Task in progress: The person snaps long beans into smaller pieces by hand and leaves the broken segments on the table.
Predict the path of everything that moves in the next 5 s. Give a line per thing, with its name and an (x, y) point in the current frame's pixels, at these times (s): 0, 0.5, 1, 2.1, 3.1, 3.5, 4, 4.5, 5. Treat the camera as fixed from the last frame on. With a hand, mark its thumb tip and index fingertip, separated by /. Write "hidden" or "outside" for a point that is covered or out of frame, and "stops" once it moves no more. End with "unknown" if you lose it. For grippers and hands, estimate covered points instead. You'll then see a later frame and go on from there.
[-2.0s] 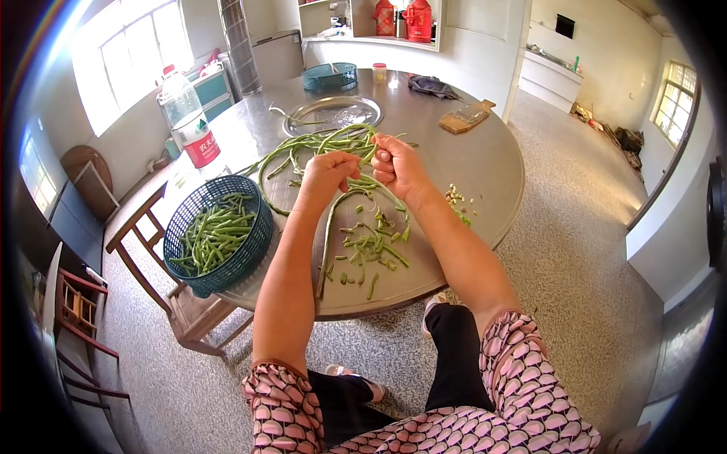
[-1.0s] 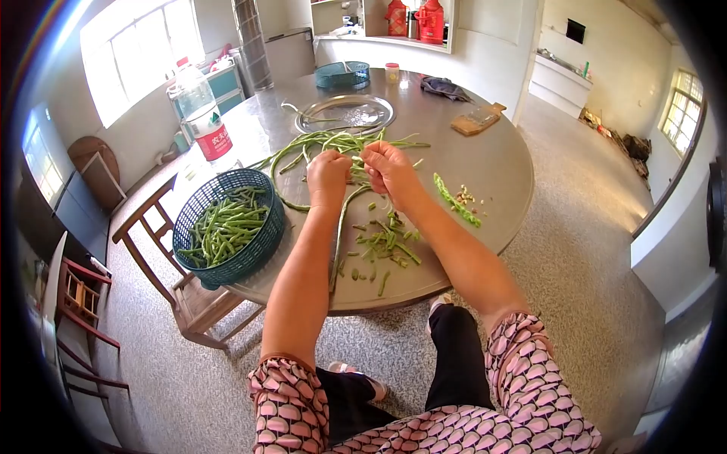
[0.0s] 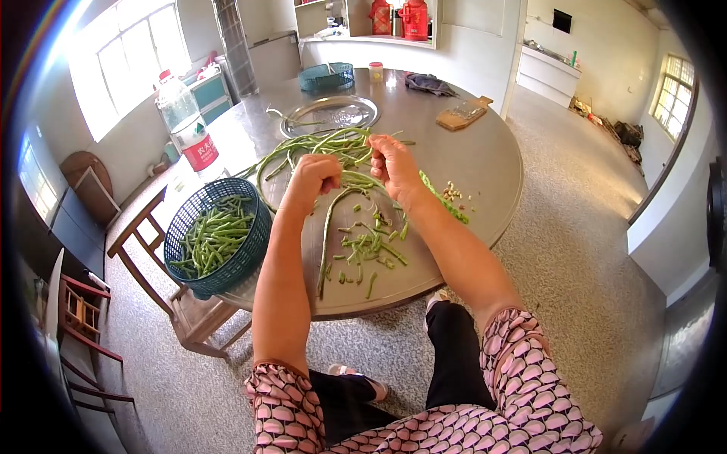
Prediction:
long green bean: (354, 170) (336, 156) (339, 166) (366, 162) (343, 146) (334, 148) (320, 147) (351, 160) (348, 158)
left hand: (339, 167)/(337, 181) (314, 142)/(334, 152) (330, 144)/(340, 149) (358, 151)/(369, 160) (348, 145)/(351, 149) (339, 150)/(337, 155) (338, 148)/(334, 149) (369, 173)/(359, 174) (336, 150)/(339, 155)
right hand: (373, 139)/(372, 143) (352, 150)/(344, 168) (387, 136)/(380, 151) (394, 133)/(389, 148) (404, 128)/(397, 148) (349, 150)/(347, 174) (379, 142)/(377, 151) (356, 151)/(356, 164) (357, 157)/(353, 162)

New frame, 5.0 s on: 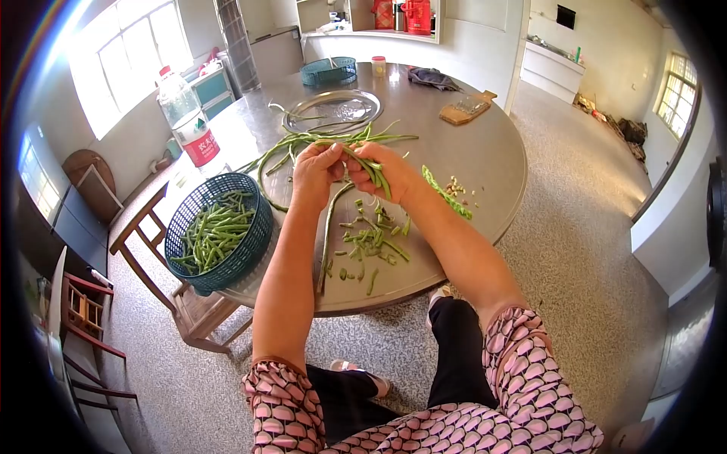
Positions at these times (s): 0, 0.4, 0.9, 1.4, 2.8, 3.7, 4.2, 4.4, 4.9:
long green bean: (350, 152) (361, 154) (360, 155) (366, 138) (361, 155) (222, 192) hidden hidden hidden
long green bean: hidden hidden hidden hidden hidden hidden (363, 173) (373, 165) (390, 117)
left hand: (338, 144)/(340, 149) (345, 150)/(340, 149) (351, 149)/(351, 157) (353, 152)/(350, 157) (313, 140)/(313, 134) (329, 161)/(328, 158) (299, 146)/(300, 145) (298, 148)/(299, 145) (353, 160)/(356, 157)
right hand: (359, 151)/(354, 156) (364, 151)/(362, 142) (374, 127)/(361, 132) (357, 139)/(354, 139) (343, 162)/(341, 149) (204, 177)/(218, 165) (358, 171)/(363, 164) (357, 149)/(363, 146) (394, 127)/(385, 128)

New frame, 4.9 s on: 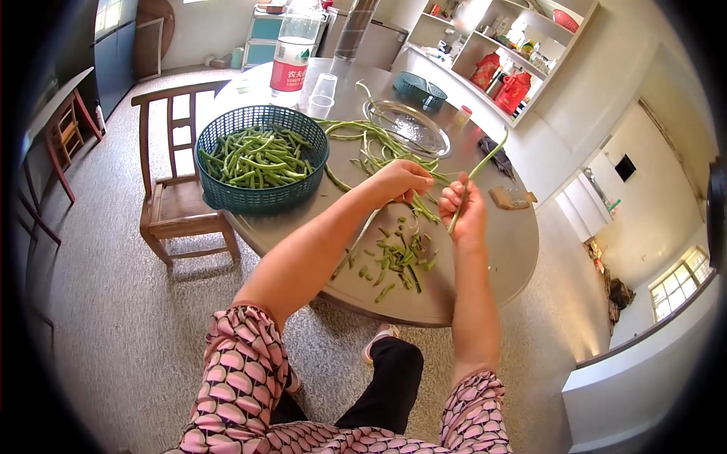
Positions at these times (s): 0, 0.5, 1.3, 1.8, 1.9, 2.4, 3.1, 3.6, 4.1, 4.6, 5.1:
long green bean: (475, 171) (416, 163) (400, 156) (373, 133) (374, 134) (373, 136) (389, 143) (400, 148) (405, 137) (421, 156) (431, 172)
left hand: (430, 185)/(431, 183) (418, 153)/(424, 159) (402, 133)/(398, 138) (371, 118)/(373, 121) (371, 119)/(373, 122) (366, 120)/(368, 128) (383, 120)/(392, 118) (398, 129)/(407, 125) (413, 142)/(417, 146) (427, 168)/(433, 162) (426, 160)/(430, 167)
right hand: (472, 181)/(466, 177) (435, 179)/(418, 184) (420, 191)/(397, 194) (444, 174)/(419, 177) (435, 178)/(425, 180) (466, 175)/(458, 182) (439, 181)/(422, 195) (427, 186)/(408, 205) (460, 178)/(449, 190) (428, 186)/(415, 192) (452, 186)/(447, 195)

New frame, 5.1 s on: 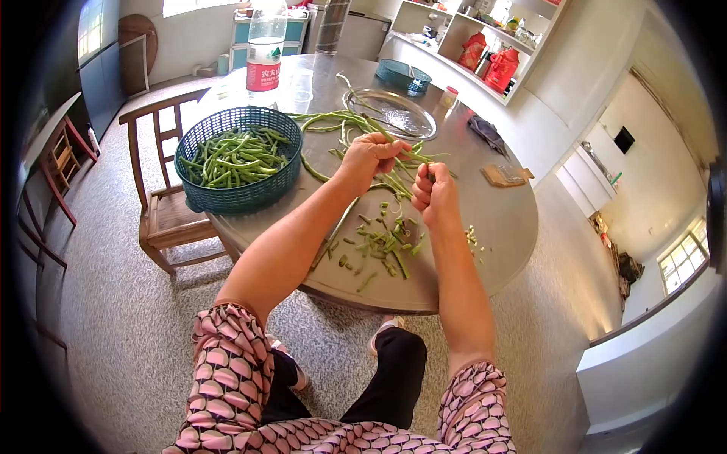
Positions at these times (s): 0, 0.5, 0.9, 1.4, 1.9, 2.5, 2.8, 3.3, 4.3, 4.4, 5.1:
long green bean: (407, 153) (407, 162) (398, 161) (412, 178) (402, 171) (413, 175) (447, 177) (421, 173) (441, 164) (429, 167) (442, 163)
long curved green bean: (344, 216) (344, 216) (344, 216) (344, 216) (344, 216) (344, 216) (344, 216) (344, 216) (390, 159) (394, 153) (385, 117)
left hand: (399, 141)/(405, 148) (409, 156)/(413, 158) (395, 144)/(394, 144) (414, 162)/(400, 166) (393, 138)/(393, 144) (409, 162)/(404, 158) (421, 168)/(415, 163) (394, 206)/(388, 191) (395, 148)/(397, 145) (393, 142)/(395, 139) (379, 122)/(382, 121)
right hand: (431, 166)/(426, 176) (421, 161)/(410, 168) (409, 170)/(403, 179) (420, 161)/(410, 166) (407, 168)/(399, 165) (415, 167)/(407, 170) (452, 165)/(449, 163) (409, 169)/(411, 166) (421, 158)/(423, 159) (409, 164)/(412, 163) (427, 154)/(423, 145)

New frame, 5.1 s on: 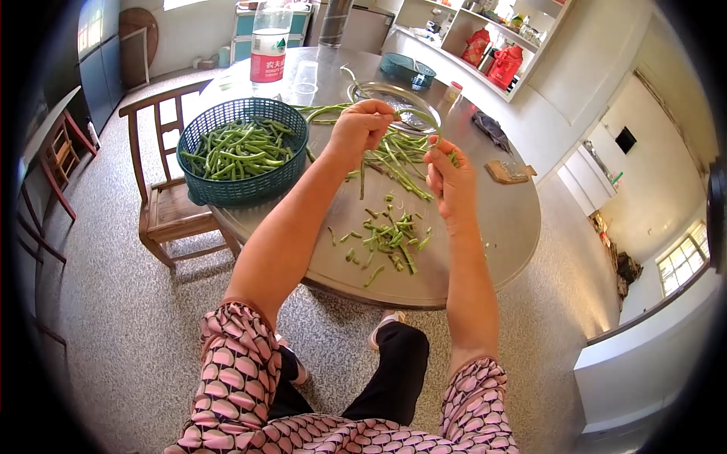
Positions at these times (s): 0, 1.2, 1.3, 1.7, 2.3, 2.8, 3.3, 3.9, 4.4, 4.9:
long green bean: (452, 159) (423, 170) (439, 168) (441, 194) (428, 176) (434, 163) (415, 185) hidden hidden hidden
long curved green bean: (403, 111) (387, 148) (377, 158) (365, 182) (374, 194) stops
thin pale green bean: hidden hidden hidden hidden (394, 154) (407, 154) (396, 132) (439, 152) (413, 167) (396, 156)
left hand: (390, 116)/(392, 115) (365, 97)/(375, 101) (350, 90)/(362, 93) (373, 117)/(369, 121) (390, 140)/(379, 138) (404, 136)/(411, 142) (398, 128)/(400, 136) (429, 177)/(409, 180) (412, 132)/(414, 146) (406, 135)/(404, 133)
right hand: (437, 150)/(433, 140) (402, 177)/(403, 172) (422, 176)/(422, 171) (428, 211)/(425, 207) (414, 188)/(420, 185) (420, 163)/(419, 164) (397, 192)/(396, 193) (448, 148)/(442, 148) (416, 166)/(407, 169) (411, 166)/(398, 170)

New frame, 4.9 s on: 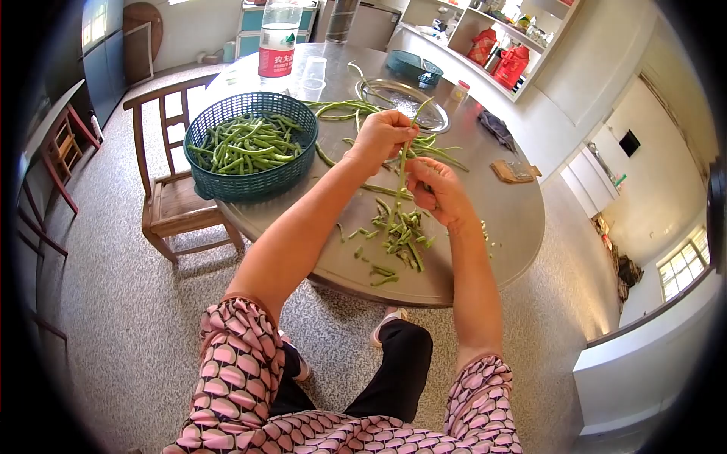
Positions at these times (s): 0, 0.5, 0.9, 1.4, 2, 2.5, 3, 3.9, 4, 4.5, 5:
long green bean: hidden hidden hidden (439, 185) (465, 161) hidden hidden hidden hidden hidden hidden
long curved green bean: (382, 190) (382, 190) (382, 190) (388, 190) (400, 130) (428, 127) (420, 110) (404, 178) (392, 190) stops
thin pale green bean: (404, 153) (400, 140) (441, 183) (417, 212) stops
green bean: hidden hidden hidden hidden hidden hidden hidden hidden (423, 170) (437, 141) (427, 154)
left hand: (415, 133)/(413, 130) (401, 114)/(401, 112) (416, 152)/(423, 145) (411, 138)/(414, 159) (352, 96)/(349, 97) (398, 117)/(401, 127) (390, 101)/(403, 106) (393, 162)/(374, 172) (399, 153)/(371, 165) (407, 125)/(403, 144) (414, 117)/(424, 131)
right hand: (420, 163)/(407, 167) (422, 165)/(414, 167) (449, 157)/(439, 163) (423, 190)/(425, 189) (448, 154)/(447, 154) (459, 154)/(458, 154) (444, 157)/(439, 158) (436, 187)/(434, 194) (432, 181)/(437, 180) (454, 153)/(448, 153) (435, 163)/(435, 168)

